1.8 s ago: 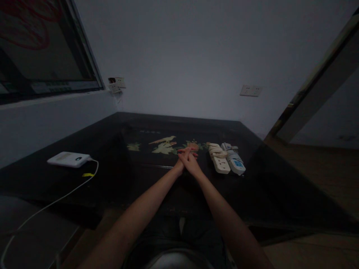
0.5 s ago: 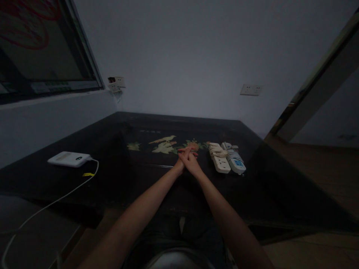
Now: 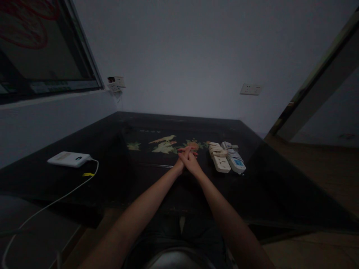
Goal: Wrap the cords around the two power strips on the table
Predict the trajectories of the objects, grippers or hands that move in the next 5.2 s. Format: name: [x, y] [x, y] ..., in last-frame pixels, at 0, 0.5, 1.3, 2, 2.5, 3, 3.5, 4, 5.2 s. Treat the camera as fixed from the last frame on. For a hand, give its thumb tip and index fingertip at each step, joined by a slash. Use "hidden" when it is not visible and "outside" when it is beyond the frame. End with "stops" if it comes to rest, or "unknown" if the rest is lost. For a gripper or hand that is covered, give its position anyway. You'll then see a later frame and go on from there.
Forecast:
cream power strip with cord: [219, 158] [219, 158] [219, 158] [218, 156] [214, 153] [196, 146] [185, 149] stops
left hand: [191, 147]/[195, 148] [191, 147]/[195, 149] [190, 146]/[195, 149] [197, 155]/[198, 155] [200, 158]/[201, 158] [190, 146]/[192, 146] [185, 149]/[185, 146] stops
right hand: [179, 154]/[178, 150] [179, 154]/[177, 150] [180, 154]/[179, 148] [219, 157]/[228, 150] [212, 163]/[224, 148] [199, 154]/[205, 142] [193, 157]/[194, 145] [192, 153]/[194, 148] [194, 159]/[192, 150]

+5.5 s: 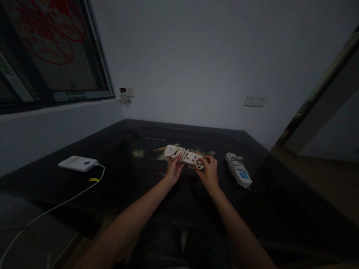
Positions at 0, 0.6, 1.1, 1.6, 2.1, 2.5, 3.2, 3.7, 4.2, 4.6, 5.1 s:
cream power strip with cord: [184, 156] [183, 155] [186, 158] [180, 154] [171, 149] [177, 154] [182, 159] [185, 161] [192, 165] [195, 172] [197, 167]
left hand: [181, 155]/[178, 151] [176, 152]/[179, 151] [184, 156]/[182, 153] [174, 152]/[177, 151] [160, 148]/[168, 147] [168, 148]/[175, 147] [175, 150]/[184, 152] [187, 161]/[187, 157] [193, 167]/[193, 158] [196, 174]/[200, 162] [194, 177]/[198, 164]
right hand: [198, 167]/[197, 161] [206, 159]/[209, 154] [213, 157]/[215, 152] [198, 164]/[194, 159] [196, 167]/[195, 165] [210, 161]/[212, 162] [214, 158]/[214, 158] [227, 154]/[228, 154] [233, 153]/[231, 151] [214, 157]/[211, 154] [218, 157]/[216, 156]

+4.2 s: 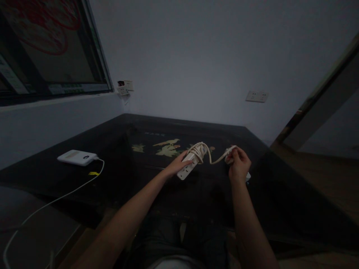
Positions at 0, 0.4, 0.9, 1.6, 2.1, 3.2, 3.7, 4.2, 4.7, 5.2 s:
cream power strip with cord: [192, 160] [195, 166] [197, 162] [196, 167] [198, 152] [201, 164] [204, 161] [205, 159] [189, 144] [177, 142]
left hand: [193, 161]/[193, 152] [196, 168]/[200, 156] [193, 172]/[198, 158] [189, 170]/[196, 163] [190, 158]/[191, 150] [192, 169]/[197, 160] [194, 165]/[197, 155] [195, 164]/[197, 155] [185, 149]/[183, 143] [176, 145]/[173, 142]
right hand: [233, 148]/[232, 146] [214, 152]/[211, 149] [218, 152]/[216, 151] [221, 151]/[220, 155] [211, 159]/[211, 161] [227, 150]/[223, 153] [213, 160]/[211, 157] [209, 164]/[207, 162] [206, 161]/[205, 150] [229, 155]/[224, 147]

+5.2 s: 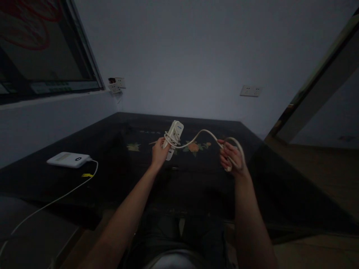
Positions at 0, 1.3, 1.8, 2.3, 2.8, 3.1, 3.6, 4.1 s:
cream power strip with cord: [172, 140] [191, 152] [180, 146] [188, 162] [195, 170] [188, 149] [182, 146] [177, 147]
left hand: [171, 142]/[168, 139] [183, 155]/[186, 148] [176, 147]/[175, 142] [185, 163]/[188, 158] [186, 169]/[192, 162] [181, 151]/[183, 144] [178, 147]/[177, 142] [174, 147]/[173, 143]
right hand: [223, 150]/[218, 142] [204, 157]/[199, 152] [201, 158]/[196, 155] [227, 145]/[225, 139] [211, 151]/[210, 147] [204, 154]/[203, 152] [199, 159]/[196, 152] [207, 172]/[198, 156]

